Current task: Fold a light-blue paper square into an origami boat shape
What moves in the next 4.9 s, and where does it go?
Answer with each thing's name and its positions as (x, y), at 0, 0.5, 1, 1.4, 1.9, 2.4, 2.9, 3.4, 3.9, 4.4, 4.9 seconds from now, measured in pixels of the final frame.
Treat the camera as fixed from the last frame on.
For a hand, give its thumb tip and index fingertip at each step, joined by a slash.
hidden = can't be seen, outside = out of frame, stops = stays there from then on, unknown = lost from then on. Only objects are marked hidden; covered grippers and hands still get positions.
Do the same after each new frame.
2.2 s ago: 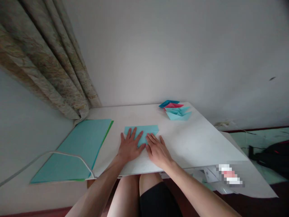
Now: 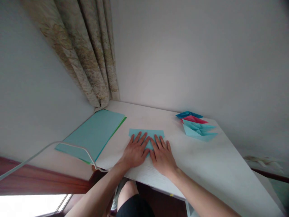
folded light-blue paper: (147, 138) (146, 137) (146, 138) (145, 137) (145, 138) (145, 137) (146, 138) (142, 149) (145, 149) (146, 151) (146, 157)
right hand: (151, 150)/(151, 138) (150, 150)/(150, 138) (151, 149)/(150, 138) (151, 148)/(148, 137) (155, 147)/(157, 138) (155, 144)/(163, 137) (149, 147)/(160, 137) (149, 160)/(164, 140) (153, 163)/(158, 145) (151, 166)/(164, 145) (164, 162)/(182, 147)

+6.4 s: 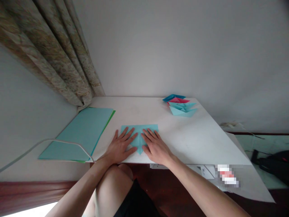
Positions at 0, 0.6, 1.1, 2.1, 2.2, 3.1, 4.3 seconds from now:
left hand: (136, 148)/(138, 134) (141, 147)/(142, 132) (142, 146)/(144, 132) (139, 141)/(141, 129) (139, 141)/(141, 129) (141, 149)/(141, 130) unknown
right hand: (144, 146)/(141, 134) (155, 140)/(156, 129) (146, 142)/(162, 124) (141, 142)/(140, 130) (140, 142)/(140, 129) (141, 150)/(145, 125) (153, 135)/(155, 117)

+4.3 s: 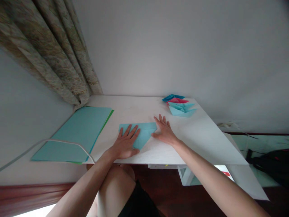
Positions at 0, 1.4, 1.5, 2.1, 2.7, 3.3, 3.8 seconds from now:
folded light-blue paper: hidden (138, 134) (138, 134) (137, 129) (137, 138) (143, 141) (143, 141)
right hand: (153, 135)/(154, 117) (140, 141)/(137, 134) (141, 140)/(138, 135) (141, 141)/(137, 140) (146, 129)/(146, 126) (147, 122)/(153, 114) (146, 122)/(151, 113)

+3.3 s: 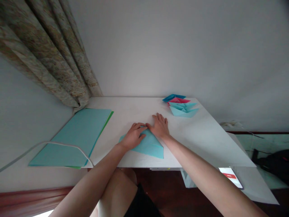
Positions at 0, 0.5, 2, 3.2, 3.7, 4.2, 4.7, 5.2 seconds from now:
folded light-blue paper: (144, 143) (144, 143) (144, 144) (140, 135) (141, 135) (140, 134) (139, 133) (139, 135)
left hand: (144, 133)/(147, 129) (145, 136)/(146, 126) (149, 140)/(151, 128) (140, 142)/(143, 134) (139, 145)/(143, 139) (136, 143)/(142, 137) (128, 132)/(129, 129) (134, 136)/(139, 134)
right hand: (148, 124)/(153, 115) (146, 124)/(152, 114) (168, 148)/(161, 132) (146, 143)/(142, 137) (154, 125)/(152, 126) (150, 134)/(148, 136) (155, 128)/(153, 130) (152, 126)/(153, 122)

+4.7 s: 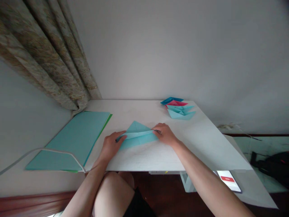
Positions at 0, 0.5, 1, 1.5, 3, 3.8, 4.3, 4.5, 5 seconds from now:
folded light-blue paper: (137, 136) (137, 138) (136, 132) (143, 133) stops
left hand: (126, 135)/(127, 132) (131, 139)/(136, 137) (142, 133)/(141, 134) (138, 128)/(136, 120) (137, 127)/(138, 127) (138, 133)/(142, 130) stops
right hand: (152, 131)/(150, 133) (149, 129)/(151, 124) (146, 133)/(150, 127) (152, 128)/(153, 124) (148, 126)/(146, 128) (146, 132)/(142, 129) (146, 133)/(142, 130) stops

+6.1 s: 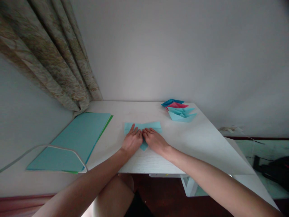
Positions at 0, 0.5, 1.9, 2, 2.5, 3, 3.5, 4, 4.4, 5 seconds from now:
left hand: (140, 136)/(143, 134) (135, 136)/(137, 134) (143, 139)/(147, 131) (144, 139)/(147, 131) (141, 141)/(145, 130) (139, 139)/(143, 131) (130, 138)/(130, 130) (124, 139)/(123, 131) (137, 139)/(141, 134) (136, 133)/(140, 130)
right hand: (145, 137)/(141, 134) (148, 137)/(144, 134) (162, 138)/(159, 125) (155, 141)/(150, 129) (146, 143)/(143, 131) (143, 144)/(140, 132) (146, 142)/(149, 131) (154, 141)/(160, 131) (148, 141)/(144, 135) (145, 132)/(148, 116)

